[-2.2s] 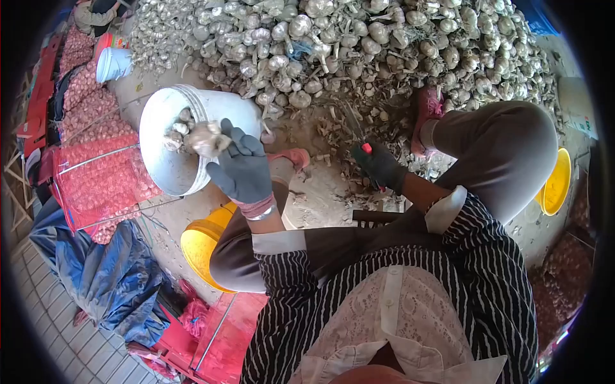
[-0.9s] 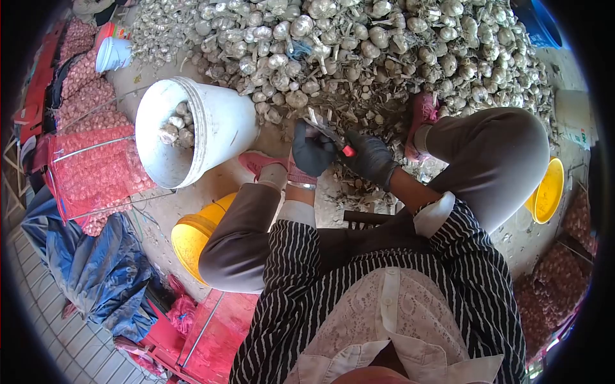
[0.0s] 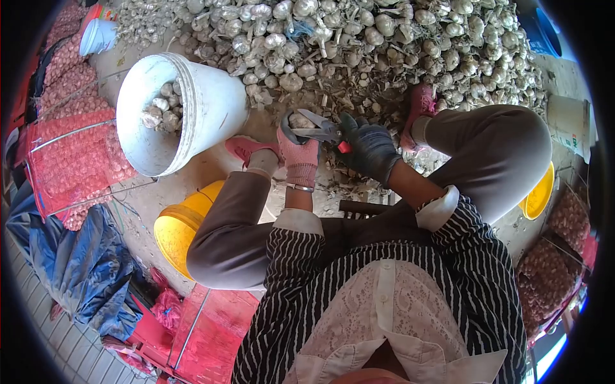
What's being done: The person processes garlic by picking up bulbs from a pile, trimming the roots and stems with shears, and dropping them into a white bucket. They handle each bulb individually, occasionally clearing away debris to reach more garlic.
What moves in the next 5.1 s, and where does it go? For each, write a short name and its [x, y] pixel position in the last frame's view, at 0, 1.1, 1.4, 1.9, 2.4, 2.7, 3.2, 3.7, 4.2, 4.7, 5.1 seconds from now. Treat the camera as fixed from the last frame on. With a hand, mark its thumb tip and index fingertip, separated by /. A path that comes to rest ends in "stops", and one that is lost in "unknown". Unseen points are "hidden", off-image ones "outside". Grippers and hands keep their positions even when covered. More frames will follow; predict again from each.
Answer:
red-handled shears: [332, 136] [347, 119] [345, 109] [342, 141] [365, 127] [351, 146] [356, 140] [356, 121] [362, 115] [361, 109] [355, 123]
garlic bulb: [291, 83] [290, 81] [293, 89] [317, 129] [324, 123] [301, 123] [331, 131] [319, 128] hidden hidden hidden
garlic bulb: [307, 71] [307, 71] [307, 71] [307, 71] [307, 71] [307, 71] [307, 71] [307, 71] [307, 71] [314, 91] [321, 99]
left hand: [314, 130]/[291, 111] [302, 85]/[273, 82] [300, 96]/[278, 87] [332, 144]/[304, 114] [332, 138]/[319, 113] [293, 134]/[305, 119] [313, 123]/[338, 115] [320, 140]/[316, 122] [284, 90]/[283, 90] [324, 95]/[301, 87] [331, 111]/[311, 93]
right hand: [343, 151]/[347, 119] [337, 128]/[340, 134] [347, 124]/[359, 97] [354, 156]/[355, 131] [361, 133]/[367, 131] [340, 159]/[343, 148] [345, 152]/[348, 132] [338, 133]/[339, 140] [349, 124]/[350, 129] [356, 122]/[367, 111] [350, 139]/[358, 128]

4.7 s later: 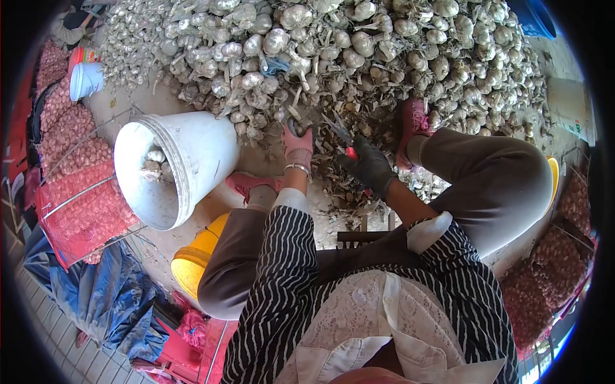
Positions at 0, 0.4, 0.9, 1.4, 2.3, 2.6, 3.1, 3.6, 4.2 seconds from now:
red-handled shears: [347, 144] [339, 165] [341, 167] [332, 162] [334, 185] [358, 168] [345, 172] [345, 157] [341, 159]
garlic bulb: [300, 125] [303, 140] [290, 165] [305, 174] [304, 172] [306, 171] hidden hidden hidden
small garlic bulb: hidden hidden hidden hidden hidden hidden hidden [288, 121] [286, 159]
left hand: [310, 129]/[287, 122] [314, 157]/[293, 138] [285, 172]/[301, 161] [314, 180]/[321, 169] [319, 187]/[293, 170] [322, 187]/[300, 167] [265, 140]/[266, 133] [280, 116]/[285, 116] [280, 162]/[284, 152]
right hand: [342, 160]/[354, 144] [335, 183]/[344, 168] [330, 188]/[337, 176] [316, 185]/[316, 176] [349, 195]/[347, 176] [362, 174]/[365, 168] [347, 186]/[350, 178] [339, 169]/[349, 162] [330, 177]/[336, 173]

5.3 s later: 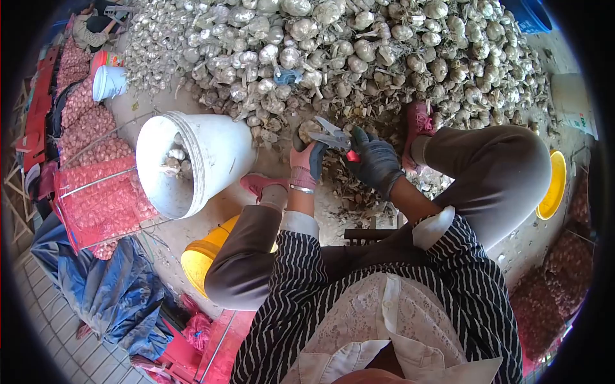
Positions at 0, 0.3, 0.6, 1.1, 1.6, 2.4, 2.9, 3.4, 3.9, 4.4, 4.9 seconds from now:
red-handled shears: [342, 144] [342, 158] [345, 163] [354, 168] [359, 167] [351, 224] [343, 170] [351, 142] [329, 131] [324, 158] [325, 149]
garlic bulb: [309, 131] [315, 145] [323, 153] [300, 155] [301, 167] hidden hidden hidden hidden hidden hidden
garlic bulb: hidden hidden hidden hidden hidden hidden hidden [312, 120] [291, 121] [291, 153] [277, 157]
left hand: [312, 138]/[310, 125] [327, 155]/[306, 139] [341, 161]/[318, 144] [305, 160]/[302, 149] [296, 167]/[301, 159] [272, 88]/[254, 90] [266, 105]/[263, 103] [323, 122]/[298, 123] [294, 128]/[287, 116] [306, 160]/[284, 142] [290, 162]/[280, 151]
right hand: [350, 157]/[358, 132] [352, 175]/[360, 146] [356, 181]/[359, 163] [355, 181]/[360, 173] [351, 181]/[359, 185] [355, 230]/[362, 229] [330, 182]/[335, 189] [340, 153]/[344, 159] [332, 142]/[339, 125] [339, 172]/[337, 151] [328, 162]/[328, 148]

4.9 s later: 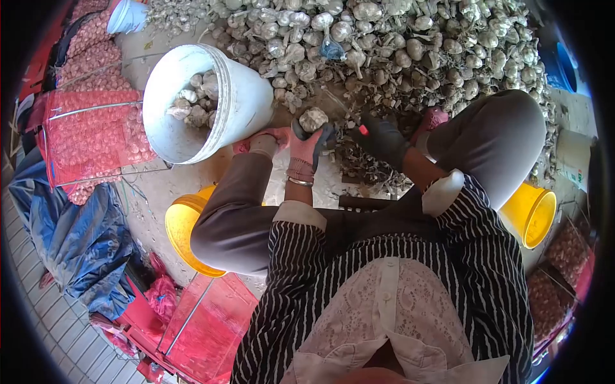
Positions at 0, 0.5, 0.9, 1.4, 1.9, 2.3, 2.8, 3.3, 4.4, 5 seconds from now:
red-handled shears: [359, 126] [367, 128] [356, 147] [367, 134] [366, 117] [375, 113] [371, 118] [370, 132] [391, 113] [391, 111]
garlic bulb: [312, 119] [329, 120] [310, 125] [326, 119] hidden hidden hidden hidden hidden hidden
garlic bulb: hidden hidden hidden hidden hidden [323, 84] [340, 101] [344, 118] [346, 119] [176, 92]
left hand: [325, 127]/[315, 114] [336, 131]/[325, 115] [304, 123]/[310, 118] [324, 120]/[332, 115] [287, 66]/[299, 75] [320, 85]/[320, 79] [352, 117]/[331, 84] [355, 130]/[340, 107] [341, 123]/[344, 114] [261, 89]/[268, 77]
right hand: [360, 139]/[362, 125] [370, 138]/[372, 131] [353, 162]/[362, 151] [361, 146]/[368, 141] [353, 125]/[353, 129] [368, 122]/[376, 118] [382, 135]/[387, 103] [382, 143]/[383, 131] [376, 121]/[373, 130] [375, 116]/[374, 121]

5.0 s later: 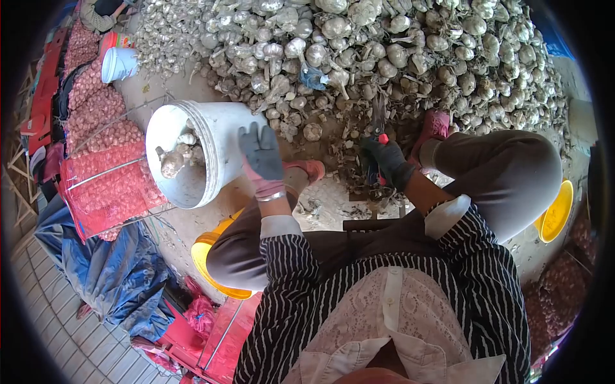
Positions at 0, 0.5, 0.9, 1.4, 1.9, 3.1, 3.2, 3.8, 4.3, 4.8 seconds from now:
red-handled shears: [381, 132] [361, 147] [353, 148] [359, 171] [365, 163] [376, 135] [375, 133] [365, 135] [357, 151] [366, 166]
garlic bulb: [312, 132] [316, 125] [315, 145] [322, 177] [294, 157] [170, 175] hidden hidden hidden hidden
garlic bulb: hidden hidden [279, 86] [279, 86] [279, 86] [279, 86] [279, 86] [284, 95] [321, 140] [337, 156]
left hand: [245, 143]/[250, 127] [324, 131]/[307, 126] [327, 152]/[305, 135] [327, 189]/[324, 160] [289, 157]/[295, 148] [219, 146]/[221, 126] [264, 104]/[264, 95] [276, 96]/[282, 95] [330, 151]/[310, 128] [352, 165]/[329, 144]
right hand: [364, 140]/[364, 146] [361, 161]/[369, 147] [365, 162]/[365, 131] [371, 178]/[361, 154] [358, 177]/[365, 169] [356, 148]/[357, 148] [359, 141]/[358, 147] [365, 150]/[376, 137] [368, 162]/[374, 130] [377, 179]/[380, 167]

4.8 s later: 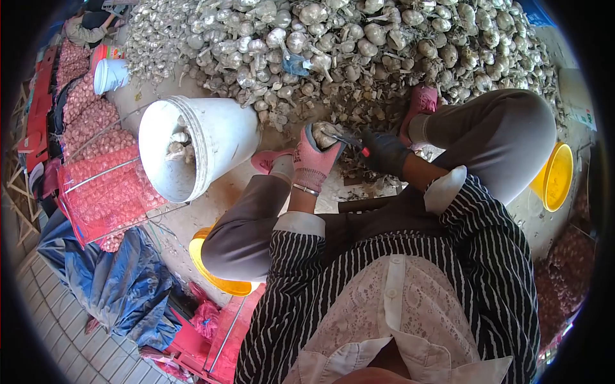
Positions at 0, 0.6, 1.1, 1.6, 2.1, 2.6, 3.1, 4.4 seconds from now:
red-handled shears: [356, 144] [364, 126] [353, 140] [374, 116] [374, 103] [348, 118] [353, 135] [376, 115]
garlic bulb: [324, 133] [306, 131] [316, 131] [196, 146] hidden hidden hidden hidden
garlic bulb: [321, 62] [321, 62] [321, 62] [321, 62] [320, 62] [313, 107] [325, 127] [279, 146]
crumpled blue scrap: [296, 65] [296, 65] [296, 65] [296, 65] [296, 65] [296, 65] [296, 65] [353, 91]
left hand: [340, 142]/[314, 123] [295, 130]/[307, 122] [302, 131]/[318, 126] [208, 147]/[222, 114] [329, 57]/[330, 62] [324, 121]/[301, 98] [335, 138]/[319, 121] [265, 129]/[275, 131]
right hand: [368, 156]/[369, 144] [358, 138]/[363, 132] [349, 158]/[353, 146] [358, 123]/[359, 133] [358, 109]/[358, 119] [358, 132]/[361, 102] [366, 147]/[367, 135] [359, 118]/[359, 127]

